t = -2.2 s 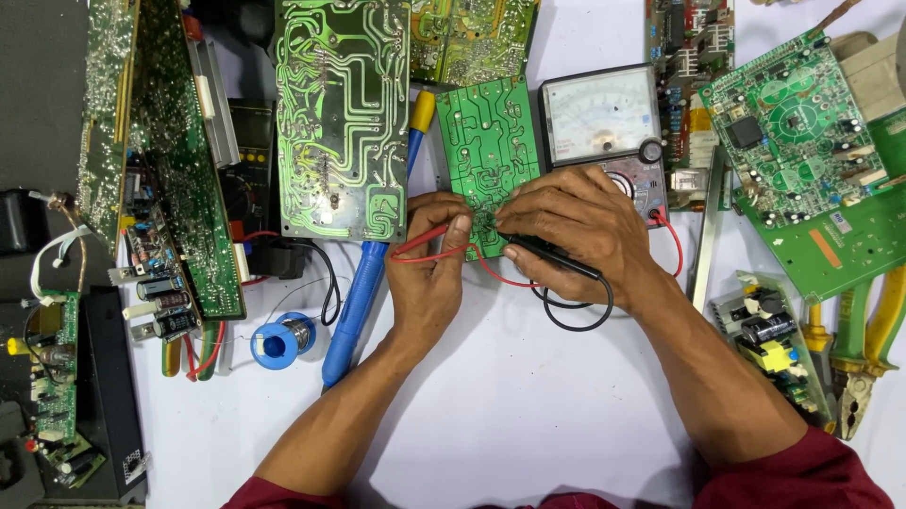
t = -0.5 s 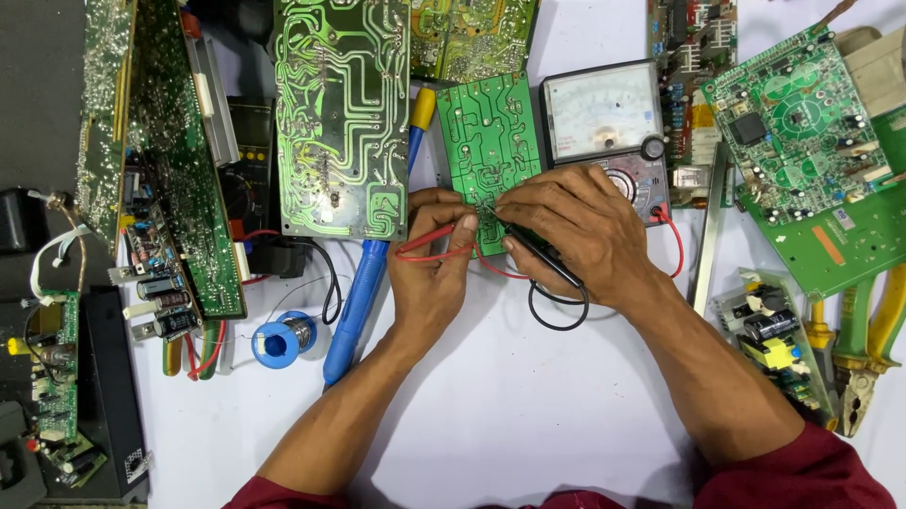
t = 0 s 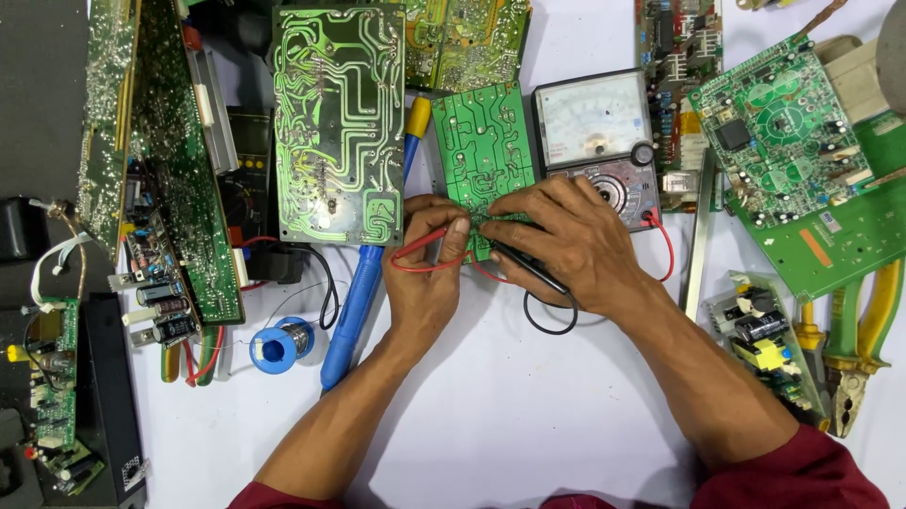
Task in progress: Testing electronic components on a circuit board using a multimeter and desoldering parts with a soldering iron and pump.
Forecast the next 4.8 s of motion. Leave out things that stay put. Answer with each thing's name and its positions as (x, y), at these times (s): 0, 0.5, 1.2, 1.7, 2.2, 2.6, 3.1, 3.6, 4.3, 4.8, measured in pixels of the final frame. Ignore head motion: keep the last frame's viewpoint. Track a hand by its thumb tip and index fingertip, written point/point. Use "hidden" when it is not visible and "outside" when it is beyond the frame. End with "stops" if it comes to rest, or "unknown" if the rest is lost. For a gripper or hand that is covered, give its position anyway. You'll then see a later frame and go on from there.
red multimeter probe: (422, 242) (425, 246) (434, 249) (433, 248) (438, 254) (459, 279) (443, 277) stops
black multimeter probe: (529, 267) (543, 268) (549, 247) (543, 256) (540, 265) (513, 276) (468, 274) (463, 275) (464, 277) (455, 276)
long metal tweezers: (699, 238) (699, 238) (699, 238) (699, 238) (699, 238) (699, 238) (695, 268) (746, 379) (618, 241) (619, 232)
left hand: (461, 221)/(464, 218) (466, 224)/(470, 219) (472, 225)/(470, 216) (470, 223)/(464, 212) (468, 224)/(465, 217) (482, 254)/(483, 225) (464, 245)/(471, 225) (467, 246)/(474, 228) (484, 243)/(488, 225) (473, 241)/(479, 225)
right hand: (491, 250)/(487, 235) (505, 244)/(503, 226) (507, 229)/(510, 217) (502, 231)/(500, 228) (499, 242)/(499, 240) (477, 275)/(476, 242) (672, 311)/(703, 290) (719, 422)/(738, 390) (527, 244)/(536, 226) (514, 236)/(517, 222)

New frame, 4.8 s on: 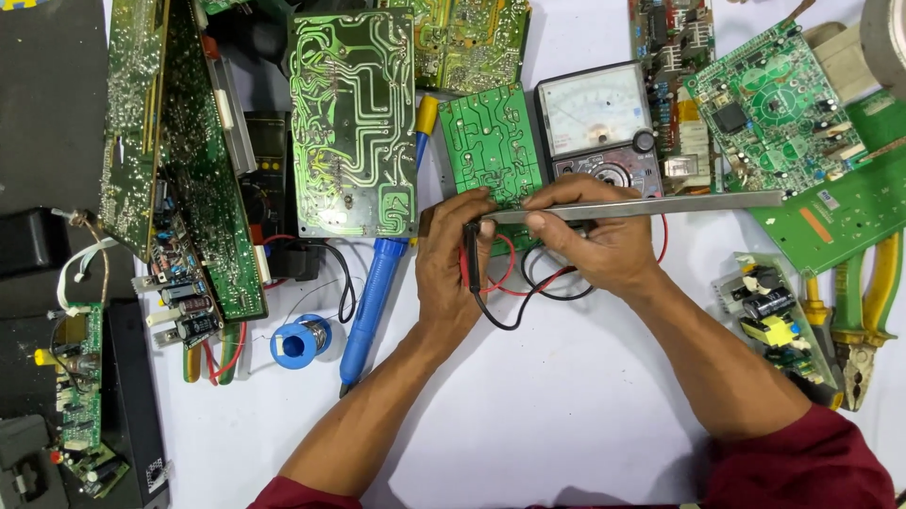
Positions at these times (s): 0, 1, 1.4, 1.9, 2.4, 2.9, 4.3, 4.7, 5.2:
red multimeter probe: (464, 264) (466, 265) (464, 266) (463, 266) (465, 266) (461, 265) (448, 265) (438, 261) (450, 256)
black multimeter probe: (473, 259) (480, 263) (477, 261) (476, 257) (478, 258) (470, 258) (452, 252) (444, 254) (448, 243)
small bright green circuit board: (493, 165) (493, 165) (493, 165) (493, 165) (493, 165) (493, 165) (503, 177) (506, 178) (505, 185)
long metal tweezers: (630, 208) (639, 250) (660, 246) (664, 255) (656, 253) (641, 263) (642, 262) (646, 263) (652, 269)
left hand: (489, 224)/(494, 209) (482, 226)/(491, 225) (481, 225)/(490, 225) (480, 225)/(487, 230) (480, 225)/(488, 231) (478, 225)/(487, 230) (465, 224)/(473, 220) (460, 219)/(467, 206) (468, 219)/(476, 200)
right hand: (529, 217)/(530, 204) (539, 187)/(541, 192) (543, 194)/(543, 206) (545, 198)/(545, 210) (544, 190)/(543, 200) (524, 213)/(526, 212) (525, 217)/(519, 216) (523, 224)/(519, 223) (523, 237)/(521, 240)

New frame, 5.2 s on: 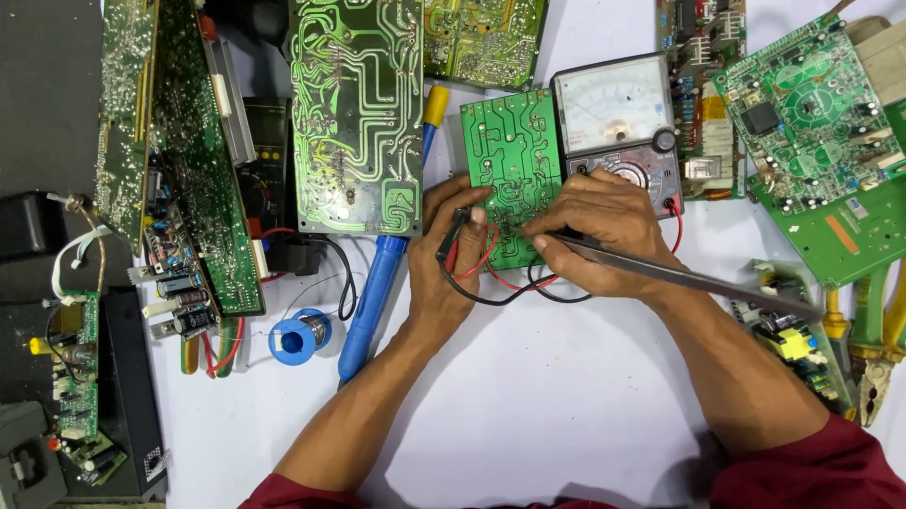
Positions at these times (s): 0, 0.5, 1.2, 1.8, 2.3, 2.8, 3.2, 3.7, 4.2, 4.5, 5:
red multimeter probe: (453, 252) (453, 253) (453, 255) (459, 259) (462, 261) (465, 267) (467, 272) (470, 279) (546, 394) stops
black multimeter probe: (452, 238) (452, 239) (454, 240) (455, 240) (457, 242) (460, 244) (459, 244) (474, 251) (573, 290) stops
long metal tweezers: (667, 274) (667, 260) (669, 259) (663, 274) (662, 274) (675, 264) (668, 261) (776, 203) (680, 261) (685, 317) (685, 317)
blue and yellow desoldering pump: (392, 246) (392, 246) (392, 246) (392, 246) (392, 246) (392, 246) (392, 246) (392, 246) (392, 246) (392, 246) (429, 270)
left hand: (473, 214)/(483, 193) (478, 216)/(484, 177) (478, 215)/(481, 177) (480, 215)/(484, 177) (483, 216)/(485, 180) (484, 217)/(484, 180) (483, 216)/(483, 179) (484, 222)/(490, 194) (510, 380)/(562, 301) (455, 315)/(406, 253) (434, 309)/(402, 244)
right hand: (531, 235)/(529, 237) (528, 235)/(526, 235) (525, 248)/(525, 248) (527, 237)/(525, 237) (532, 236)/(525, 233) (531, 239)/(530, 236) (525, 252)/(526, 249) (617, 193)/(596, 212) (672, 301)/(706, 252) (749, 350)/(771, 310) outside

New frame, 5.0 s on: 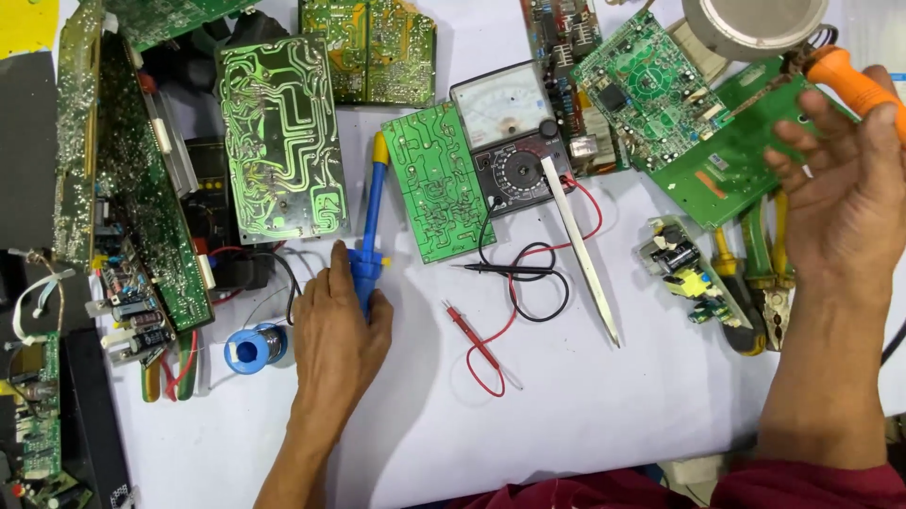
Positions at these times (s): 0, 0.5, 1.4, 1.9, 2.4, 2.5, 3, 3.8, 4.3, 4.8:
blue and yellow desoldering pump: (365, 263) (402, 341) (432, 310) (258, 149) (285, 152) (287, 153) (301, 163) (531, 284) (443, 255) (228, 149)
orange-handled soldering iron: (838, 73) (775, 113) (657, 186) (532, 212) (517, 217) (516, 217) (513, 217) (546, 203) (604, 162) (486, 258)
left hand: (374, 298)/(337, 243) (428, 357)/(419, 308) (459, 364)/(445, 294) (234, 149)/(255, 111) (271, 161)/(277, 110) (279, 162)/(288, 120) (299, 174)/(306, 139) (501, 290)/(521, 277) (428, 291)/(438, 259) (198, 149)/(252, 119)
right hand: (886, 111)/(868, 68) (889, 253)/(852, 246) (706, 192)/(696, 169) (544, 210)/(539, 197) (532, 221)/(529, 203) (531, 224)/(527, 207) (528, 223)/(525, 206) (602, 241)/(576, 195) (661, 185)/(642, 148) (510, 270)/(507, 255)

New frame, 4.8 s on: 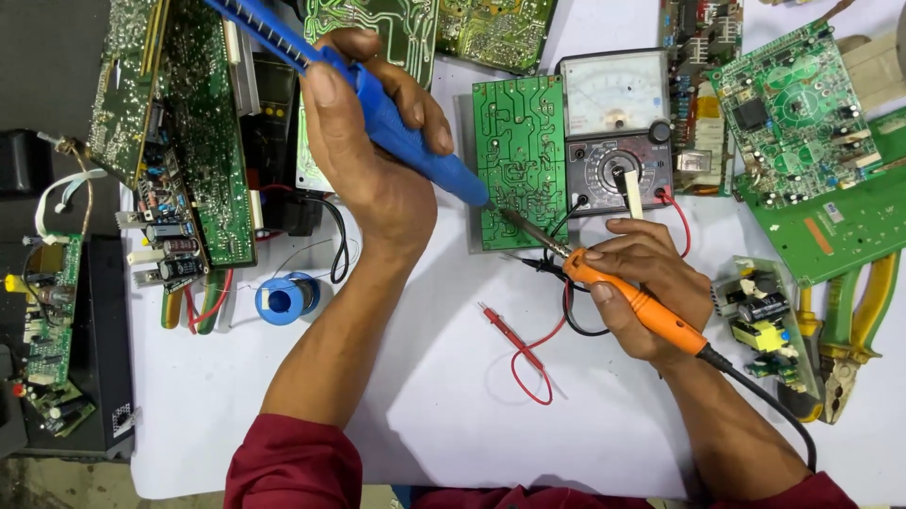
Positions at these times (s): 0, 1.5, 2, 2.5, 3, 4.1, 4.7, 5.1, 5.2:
blue and yellow desoldering pump: (348, 85) (550, 261) (601, 307) (510, 220) (350, 101) (585, 299) (579, 318) (334, 64) (313, 57)
orange-handled soldering iron: (589, 271) (835, 195) (637, 240) (765, 224) (570, 262) (872, 185) (740, 240) (603, 242) (592, 241)
left hand: (323, 79)/(380, 53) (527, 281)/(529, 257) (558, 306)/(570, 311) (529, 264)/(532, 213) (340, 106)/(377, 67) (543, 306)/(566, 289) (538, 313)/(564, 306) (412, 74)/(385, 50) (324, 39)/(343, 25)
right hand: (598, 285)/(596, 267) (886, 266)/(862, 181) (722, 296)/(656, 236) (804, 262)/(787, 196) (572, 280)/(583, 249) outside/(864, 168) (824, 312)/(790, 226) (620, 251)/(631, 225) (603, 253)/(614, 231)

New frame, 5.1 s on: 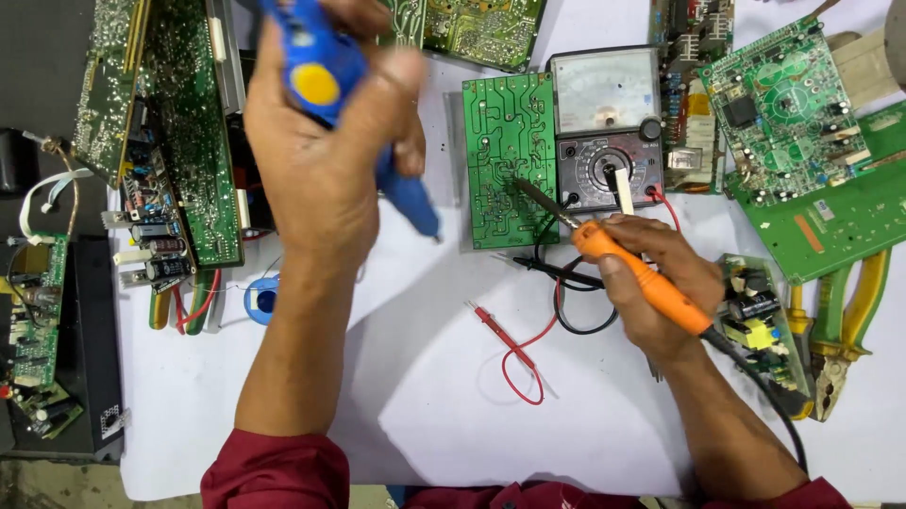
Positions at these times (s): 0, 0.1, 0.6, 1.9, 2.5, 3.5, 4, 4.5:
blue and yellow desoldering pump: (323, 71) (302, 64) (366, 101) (587, 291) (555, 288) (332, 89) (349, 102) (588, 295)
orange-handled soldering iron: (597, 245) (587, 244) (586, 244) (805, 204) (741, 232) (549, 231) (562, 231) hidden
left hand: (403, 80)/(375, 56) (312, 47)/(332, 31) (373, 100)/(368, 58) (547, 293)/(569, 285) (521, 302)/(542, 293) (330, 103)/(335, 46) (353, 111)/(351, 66) (560, 314)/(579, 286)
right hand: (614, 254)/(625, 227) (598, 256)/(609, 234) (595, 259)/(606, 233) (874, 258)/(847, 181) (777, 290)/(770, 226) (546, 253)/(561, 221) (560, 261)/(577, 221) (900, 233)/(865, 218)

